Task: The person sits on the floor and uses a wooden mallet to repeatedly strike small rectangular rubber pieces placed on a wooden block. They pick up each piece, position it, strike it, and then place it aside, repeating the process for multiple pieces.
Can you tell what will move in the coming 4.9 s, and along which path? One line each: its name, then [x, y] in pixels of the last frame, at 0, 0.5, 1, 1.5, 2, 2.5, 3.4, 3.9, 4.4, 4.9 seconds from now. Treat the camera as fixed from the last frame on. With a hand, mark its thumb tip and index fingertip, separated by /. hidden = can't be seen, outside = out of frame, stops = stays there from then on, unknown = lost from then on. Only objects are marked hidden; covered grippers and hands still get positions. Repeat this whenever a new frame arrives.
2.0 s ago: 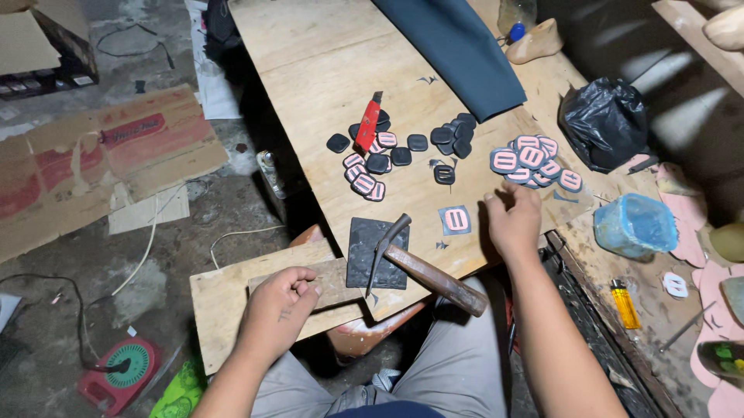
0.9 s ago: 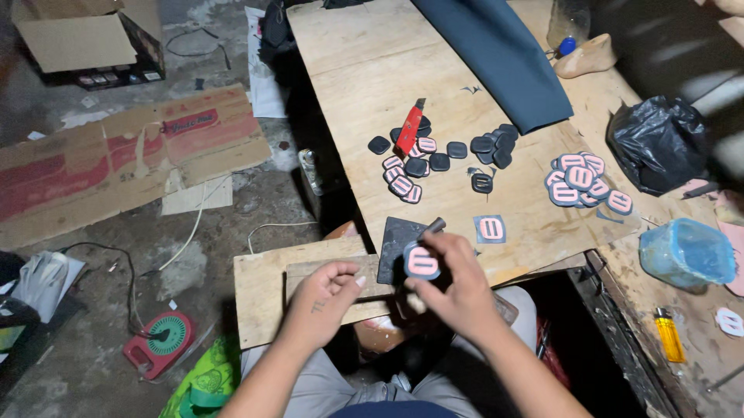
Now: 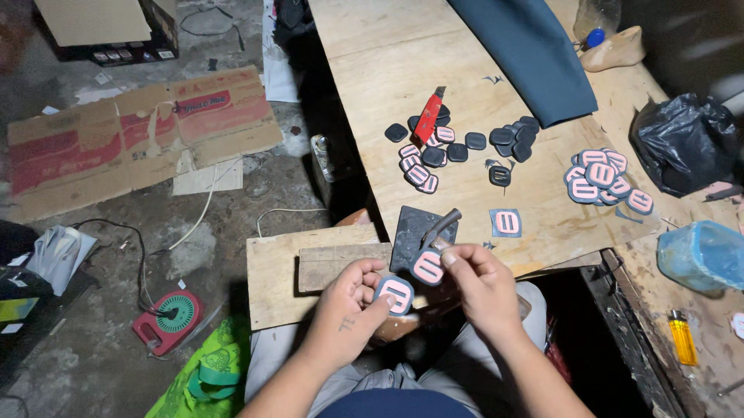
hammer with wooden handle: [448, 248] [456, 264] [379, 254] [330, 266] [299, 196] [283, 208] [299, 200] [295, 202] [278, 207] [283, 205]
pink buckle piece on gray backing: [394, 295] [297, 260] [305, 268] [310, 266] stops
pink buckle piece on gray backing: [428, 267] [489, 226] stops
left hand: [389, 301]/[384, 269] [296, 263]/[293, 247] [301, 266]/[304, 258] [306, 264]/[306, 256] stops
right hand: [452, 260]/[446, 260] [477, 291]/[493, 261] [462, 279]/[467, 268] [375, 291]/[372, 256] [332, 247]/[351, 226] [331, 261]/[351, 241] [329, 256]/[345, 235] stops

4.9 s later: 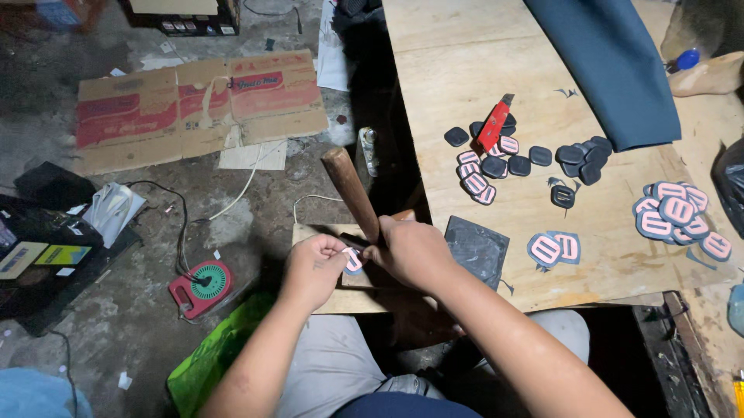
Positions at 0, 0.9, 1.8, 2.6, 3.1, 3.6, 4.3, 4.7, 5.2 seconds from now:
hammer with wooden handle: [358, 203] [370, 203] [359, 217] [365, 212] [367, 214] [365, 210] [366, 209] [352, 222] [358, 217]

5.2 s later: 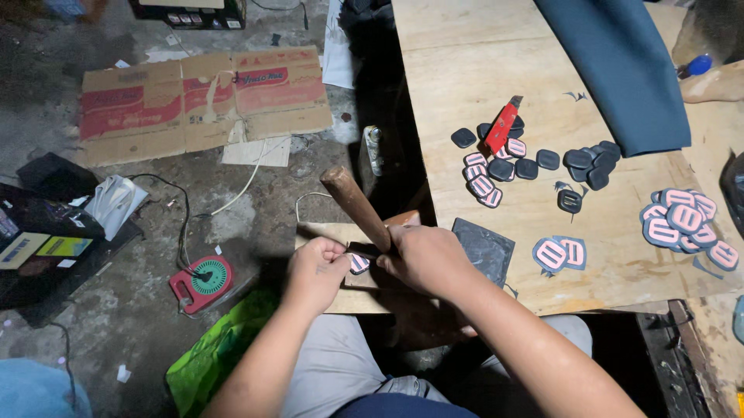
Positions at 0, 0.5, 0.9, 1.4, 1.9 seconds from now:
hammer with wooden handle: [362, 216] [370, 211] [373, 212] [372, 216] [379, 209]

